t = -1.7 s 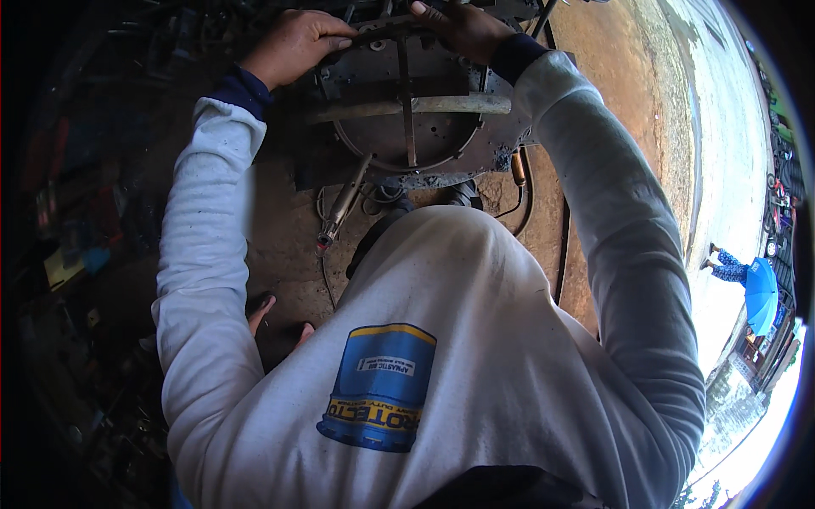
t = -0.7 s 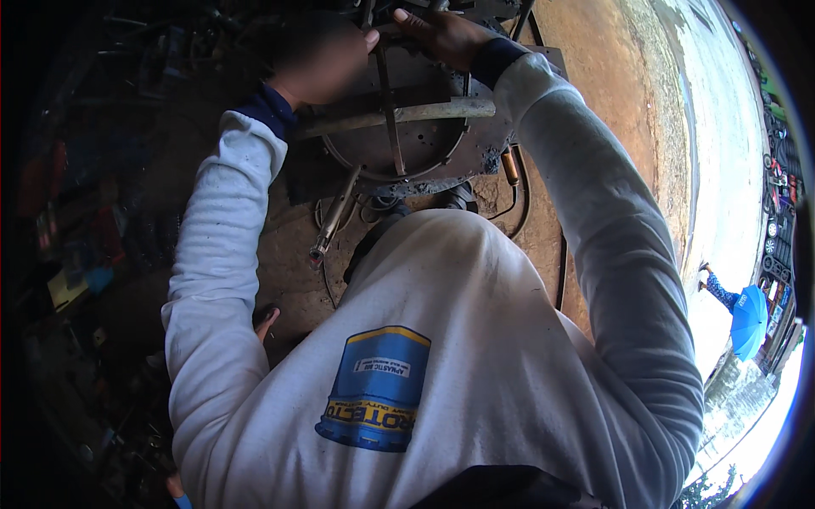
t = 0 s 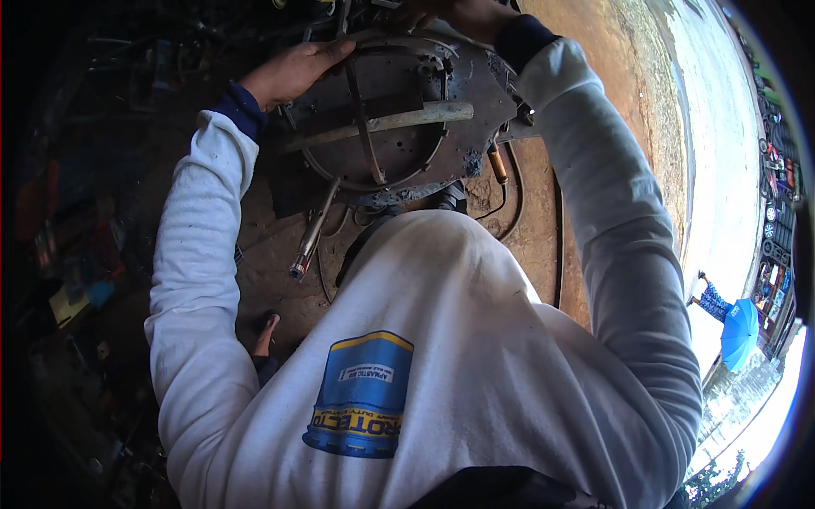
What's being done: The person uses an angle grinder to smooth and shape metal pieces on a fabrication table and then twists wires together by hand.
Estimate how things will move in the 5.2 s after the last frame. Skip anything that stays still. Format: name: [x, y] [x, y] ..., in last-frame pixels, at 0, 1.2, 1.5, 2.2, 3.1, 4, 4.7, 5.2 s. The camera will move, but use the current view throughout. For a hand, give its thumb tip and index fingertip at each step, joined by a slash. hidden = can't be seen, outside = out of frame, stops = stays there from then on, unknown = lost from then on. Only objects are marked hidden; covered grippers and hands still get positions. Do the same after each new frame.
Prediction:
left hand: [355, 41]/[350, 55] [347, 51]/[345, 68] [354, 48]/[350, 68] [356, 51]/[346, 70] [351, 50]/[342, 68] stops
right hand: [413, 18]/[407, 20] [431, 49]/[424, 48] [433, 48]/[428, 50] [437, 52]/[432, 50] [434, 46]/[428, 46] [431, 49]/[425, 47] [431, 50]/[425, 46] [438, 37]/[428, 39]

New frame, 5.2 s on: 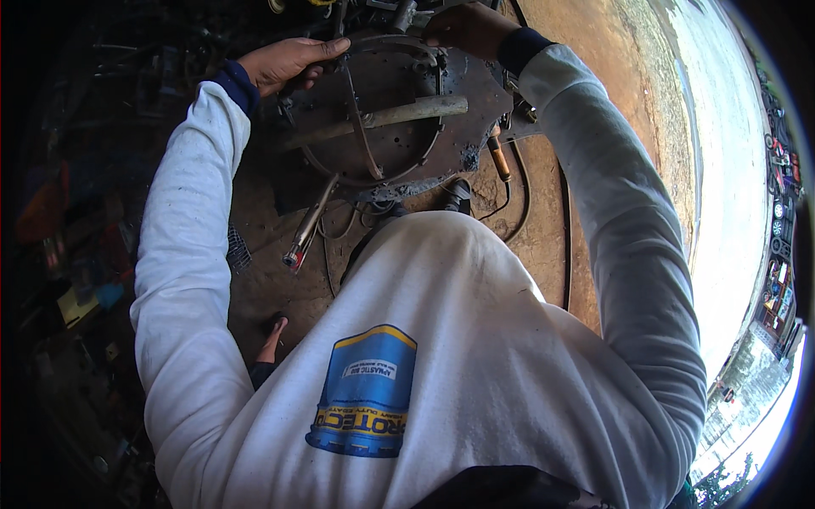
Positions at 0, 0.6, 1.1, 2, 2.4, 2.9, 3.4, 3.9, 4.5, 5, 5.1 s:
thin curved metal rod: [368, 39] [366, 39] [367, 44] [372, 47] [370, 47] [370, 48] [371, 46] [369, 44] [366, 36] [450, 6] [473, 36]
left hand: [349, 44]/[335, 67] [347, 45]/[339, 65] [349, 48]/[342, 67] [352, 49]/[342, 69] [350, 50]/[344, 69] [346, 52]/[343, 71] [349, 51]/[343, 69] [345, 46]/[339, 67] [342, 46]/[337, 38] [413, 0]/[410, 18] [446, 28]/[435, 41]
right hand: [436, 34]/[426, 36] [428, 36]/[422, 34] [433, 51]/[428, 47] [433, 60]/[436, 53] [434, 63]/[441, 55] [431, 62]/[438, 55] [430, 62]/[435, 54] [438, 53]/[435, 44] [503, 80]/[502, 71] [534, 122]/[528, 122] [529, 129]/[525, 129]

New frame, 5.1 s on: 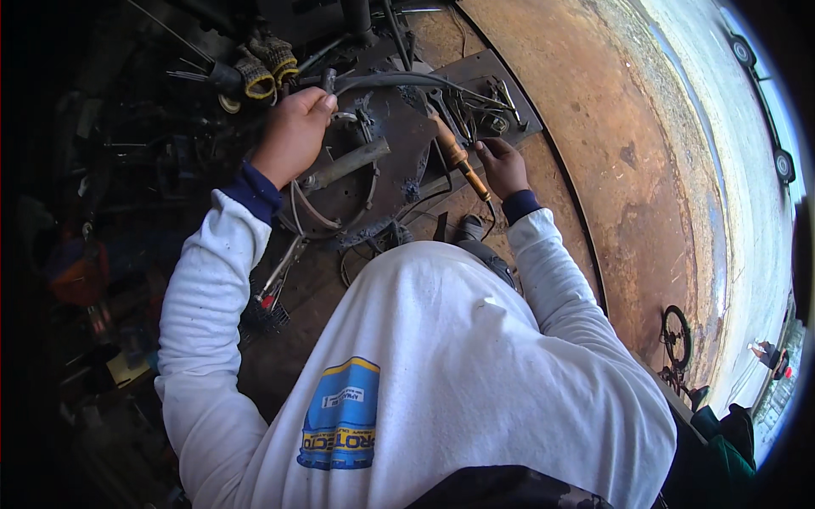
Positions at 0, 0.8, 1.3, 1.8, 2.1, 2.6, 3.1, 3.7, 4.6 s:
thin curved metal rod: [341, 93] [409, 128] [399, 145] [400, 146] [398, 148] [394, 151] [391, 153] [384, 176] [384, 176]
orange angle grinder: [456, 153] [443, 147] [440, 144] [455, 171] [483, 187] [507, 163] [513, 158] [517, 142] [539, 150]
left hand: [331, 93]/[333, 105] [392, 163]/[388, 153] [388, 182]/[383, 172] [388, 179]/[384, 169] [388, 173]/[384, 168] [387, 172]/[389, 161] [385, 176]/[384, 163] [548, 177]/[528, 145] [563, 187]/[556, 167]
right hand: [477, 143]/[478, 144] [465, 192]/[481, 185] [456, 187]/[470, 183] [485, 220]/[489, 218] [506, 252]/[512, 247] [511, 235]/[520, 234] [509, 242]/[520, 238] [506, 234]/[529, 225] [537, 241]/[523, 214]

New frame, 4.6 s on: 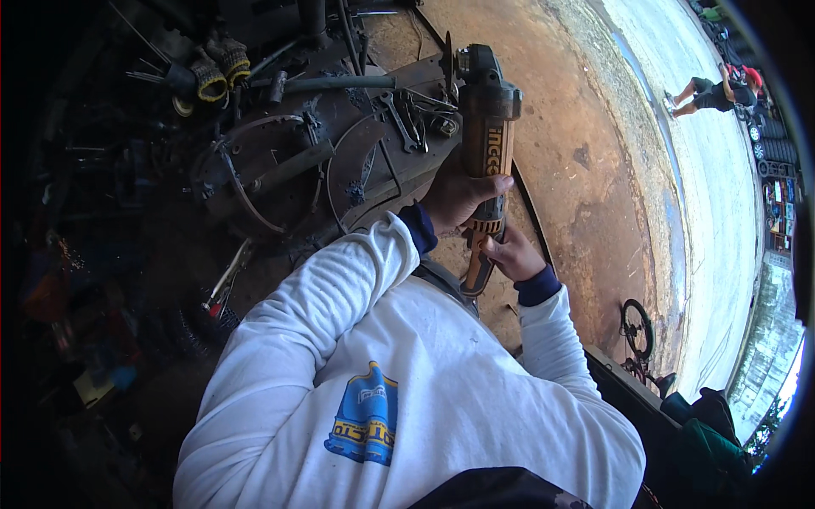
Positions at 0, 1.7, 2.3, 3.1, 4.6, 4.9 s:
thin curved metal rod: [327, 177] [330, 173] [338, 191] stops
orange angle grinder: [485, 146] [472, 176] [465, 178] [455, 184] stops
left hand: [510, 183]/[504, 164] [358, 146]/[359, 139] [360, 146]/[364, 135] [358, 150]/[361, 140] stops
right hand: [484, 239]/[470, 212] [456, 189]/[469, 167] [445, 191]/[461, 169] [438, 198]/[458, 177] stops

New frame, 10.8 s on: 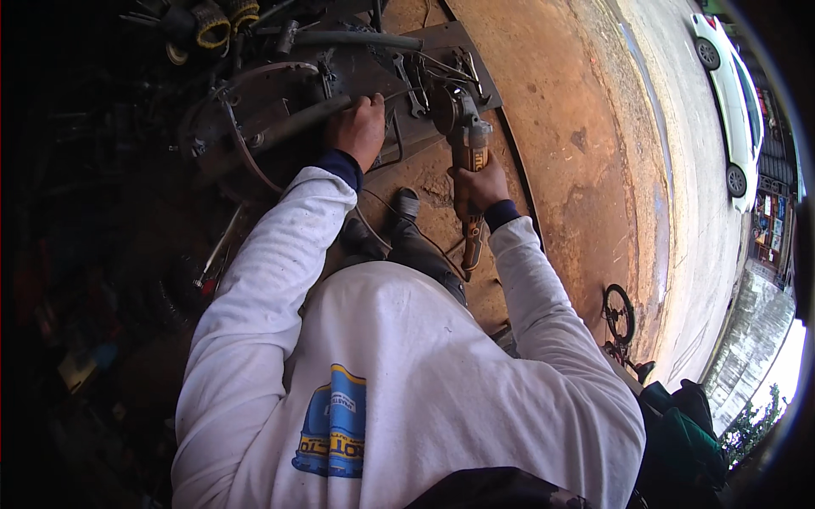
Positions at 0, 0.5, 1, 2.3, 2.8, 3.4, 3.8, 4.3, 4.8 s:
thin curved metal rod: [352, 155] [448, 137] hidden [419, 181] [360, 215] [342, 247] [342, 247] [345, 234] [383, 208]
orange angle grinder: [470, 157] [522, 154] [506, 142] [474, 140] [426, 129] [415, 124] [414, 121] [411, 111] [421, 117]
left hand: [369, 113]/[376, 97] [465, 172]/[454, 149] [475, 189]/[461, 193] [431, 220]/[413, 197] [365, 244]/[357, 232] [354, 268]/[344, 263] [353, 266]/[344, 263] [351, 258]/[344, 256] [375, 237]/[370, 240]
right hand: [454, 171]/[471, 154] [514, 150]/[519, 144] [512, 126]/[507, 121] [458, 137]/[475, 138] [414, 139]/[430, 119] [398, 130]/[405, 112] [407, 124]/[406, 105] [409, 125]/[418, 98] [403, 202]/[385, 183]

